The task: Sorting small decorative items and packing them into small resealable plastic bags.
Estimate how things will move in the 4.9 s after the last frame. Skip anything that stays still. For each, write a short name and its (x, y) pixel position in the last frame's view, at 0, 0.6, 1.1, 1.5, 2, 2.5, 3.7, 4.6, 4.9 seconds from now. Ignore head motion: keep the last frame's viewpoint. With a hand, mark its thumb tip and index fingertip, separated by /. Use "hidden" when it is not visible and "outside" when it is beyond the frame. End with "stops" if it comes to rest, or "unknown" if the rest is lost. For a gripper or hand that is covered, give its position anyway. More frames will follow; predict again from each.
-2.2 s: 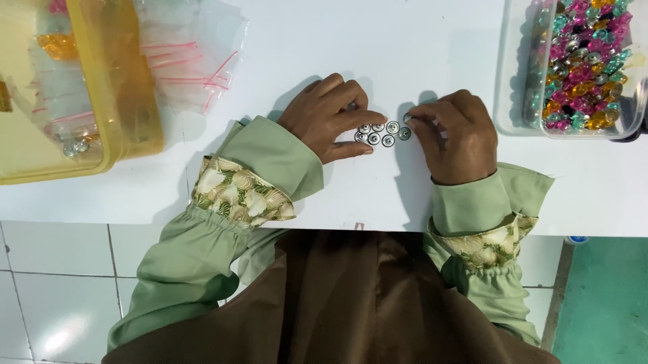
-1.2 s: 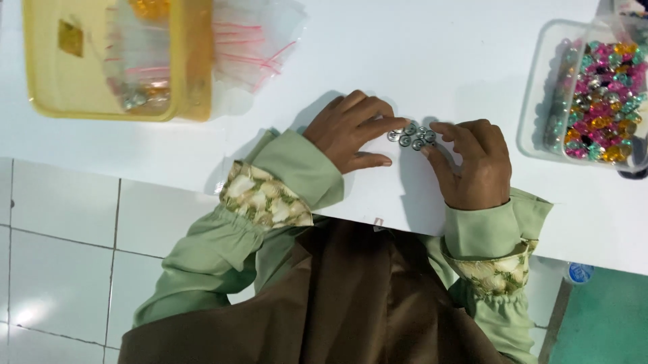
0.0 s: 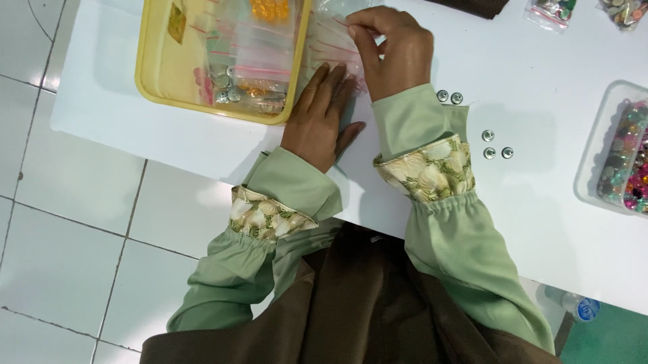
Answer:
small clear zip bag with red seal: (332, 25) (387, 48) (485, 75) (453, 55) (472, 66) (526, 88) (511, 130) (500, 99) (500, 98)
round silver button: hidden hidden hidden hidden hidden (527, 121) (527, 121) (527, 121) (508, 126)
left hand: (365, 120)/(351, 78) (377, 112)/(363, 73) (472, 76)/(480, 68) (442, 45)/(446, 37) (470, 55)/(471, 56) (526, 86)/(520, 87) (529, 137)/(540, 114) (521, 116)/(524, 80) (514, 121)/(519, 83)
right hand: (356, 27)/(347, 21) (419, 48)/(416, 45) (530, 110)/(525, 84) (447, 138)/(476, 82) (469, 132)/(465, 116) (552, 131)/(556, 122) (516, 144)/(527, 127) (552, 133)/(555, 118) (500, 138)/(496, 127)

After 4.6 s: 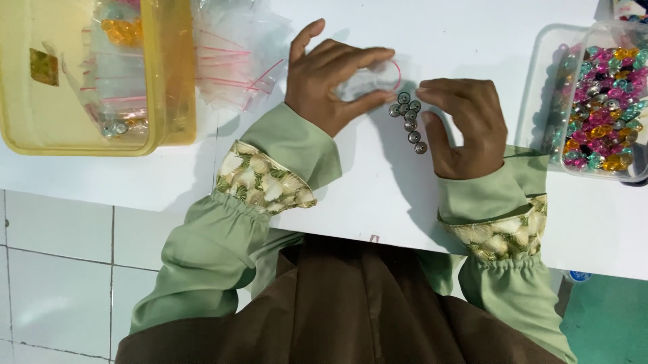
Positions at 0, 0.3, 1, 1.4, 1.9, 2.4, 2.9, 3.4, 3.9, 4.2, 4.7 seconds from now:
small clear zip bag with red seal: (371, 81) (375, 79) (385, 98) (392, 107) (388, 94) (392, 105) (383, 81) (383, 82) (390, 96) (397, 113) (393, 97)
round silver button: (414, 105) (417, 105) (424, 105) (432, 102) hidden hidden hidden hidden hidden hidden hidden
round silver button: (395, 111) hidden hidden hidden hidden (449, 102) hidden hidden hidden hidden hidden
round silver button: (402, 108) hidden hidden hidden hidden hidden hidden hidden (442, 103) (433, 113) hidden
left hand: (398, 94)/(388, 56) (396, 100)/(388, 58) (404, 118)/(403, 80) (409, 129)/(412, 86) (406, 115)/(405, 74) (411, 128)/(411, 88) (397, 98)/(394, 61) (399, 99)/(397, 61) (406, 118)/(405, 77) (412, 138)/(418, 95) (409, 121)/(409, 81)
right hand: (430, 108)/(424, 92) (401, 117)/(389, 107) (439, 99)/(441, 95) (454, 100)/(442, 104) (421, 106)/(412, 103) (450, 104)/(456, 105) (409, 117)/(400, 105) (435, 126)/(399, 116) (458, 99)/(446, 98) (444, 110)/(460, 146) (411, 144)/(424, 102)

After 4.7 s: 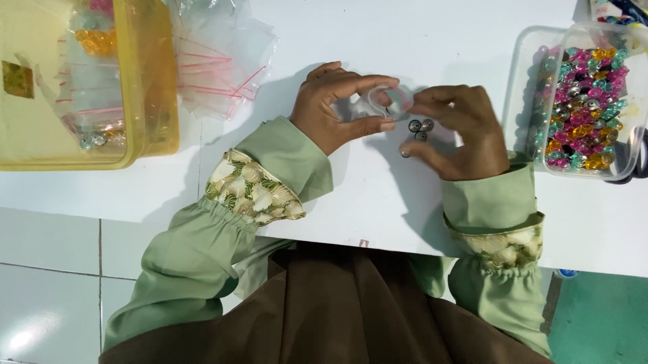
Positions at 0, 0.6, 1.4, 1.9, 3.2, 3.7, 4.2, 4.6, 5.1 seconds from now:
small clear zip bag with red seal: (378, 102) (379, 101) (375, 117) (381, 114) (373, 165) (371, 171) (374, 168) (364, 172) (388, 164)
round silver button: (420, 135) (420, 135) (420, 135) (420, 135) (414, 205) (415, 202) (413, 190) hidden hidden
left hand: (394, 126)/(393, 86) (395, 122)/(396, 84) (398, 144)/(401, 98) (395, 138)/(397, 94) (385, 186)/(386, 146) (387, 191)/(390, 149) (387, 190)/(389, 147) (385, 188)/(382, 143) (385, 183)/(378, 160)
right hand: (397, 149)/(409, 107) (393, 152)/(388, 148) (409, 126)/(394, 128) (428, 123)/(424, 122) (427, 183)/(416, 184) (422, 183)/(413, 178) (418, 179)/(410, 182) (356, 195)/(377, 178) (419, 161)/(422, 165)

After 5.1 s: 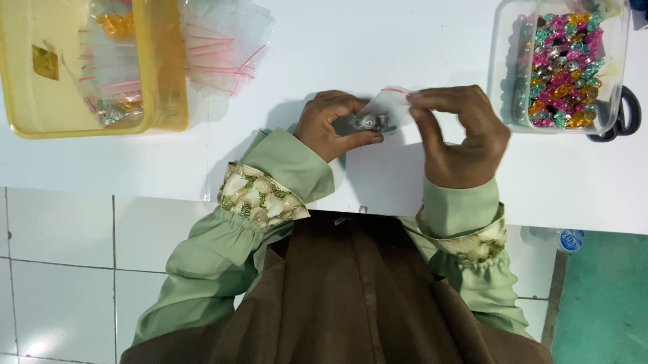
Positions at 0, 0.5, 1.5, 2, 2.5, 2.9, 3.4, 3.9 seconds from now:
small clear zip bag with red seal: (383, 111) (403, 102) (371, 94) (372, 93) (393, 83) (378, 100) (379, 111) (379, 114)
left hand: (381, 135)/(374, 114) (378, 127)/(377, 120) (374, 115)/(373, 86) (365, 96)/(368, 73) (377, 122)/(372, 80) (371, 108)/(368, 82) (369, 106)/(370, 100) (368, 108)/(369, 106)
right hand: (409, 102)/(412, 102) (442, 85)/(453, 72) (367, 110)/(363, 97) (372, 115)/(380, 105) (379, 115)/(390, 100) (373, 117)/(375, 117) (395, 108)/(398, 102) (398, 111)/(399, 110)

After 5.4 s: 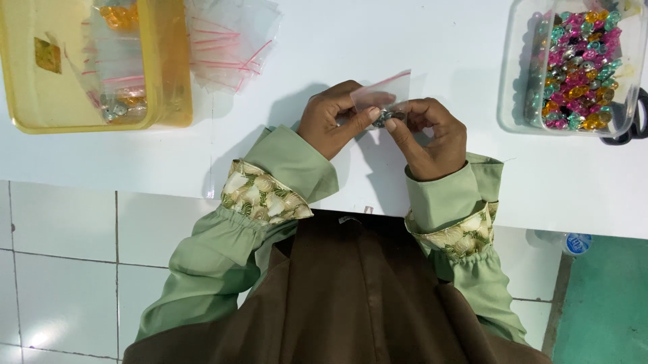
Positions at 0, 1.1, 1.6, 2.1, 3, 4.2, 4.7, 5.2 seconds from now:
small clear zip bag with red seal: (383, 99) (392, 95) (398, 23) (396, 38) (390, 66) (401, 63) (390, 51) (386, 54)
left hand: (376, 107)/(387, 99) (380, 123)/(377, 99) (392, 46)/(392, 32) (384, 43)/(383, 29) (385, 53)/(383, 52) (389, 60)/(388, 60) (376, 37)/(379, 37) (368, 45)/(369, 38)
right hand: (386, 119)/(398, 109) (386, 123)/(394, 119) (390, 59)/(398, 56) (390, 65)/(397, 63) (407, 57)/(403, 67) (433, 40)/(420, 44) (387, 72)/(391, 64) (374, 83)/(381, 67)

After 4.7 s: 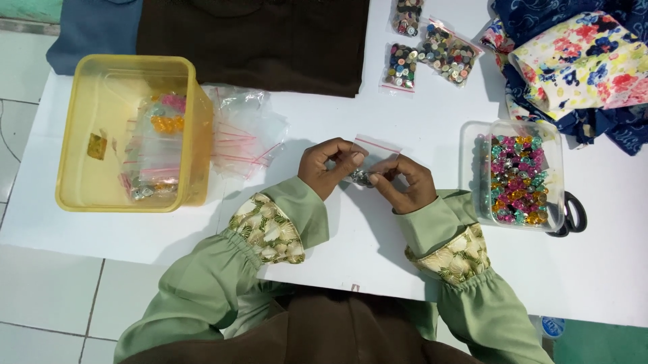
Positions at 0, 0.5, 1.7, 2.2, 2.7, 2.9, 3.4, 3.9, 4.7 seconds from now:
small clear zip bag with red seal: (372, 162) (369, 164) (150, 177) (158, 179) (166, 181) stops
left hand: (361, 156)/(363, 155) (356, 162)/(356, 157) (138, 167)/(137, 158) (208, 168)/(203, 154) (455, 216)/(470, 204) (507, 194)/(521, 183) (502, 177)/(506, 184) (511, 161)/(519, 167) (519, 190)/(516, 194)
right hand: (370, 176)/(373, 170) (360, 183)/(365, 172) (135, 181)/(134, 170) (240, 216)/(232, 186) (478, 222)/(482, 208) (543, 185)/(547, 175) (531, 180)/(521, 161) (542, 178)/(533, 159) (530, 172)/(521, 162)

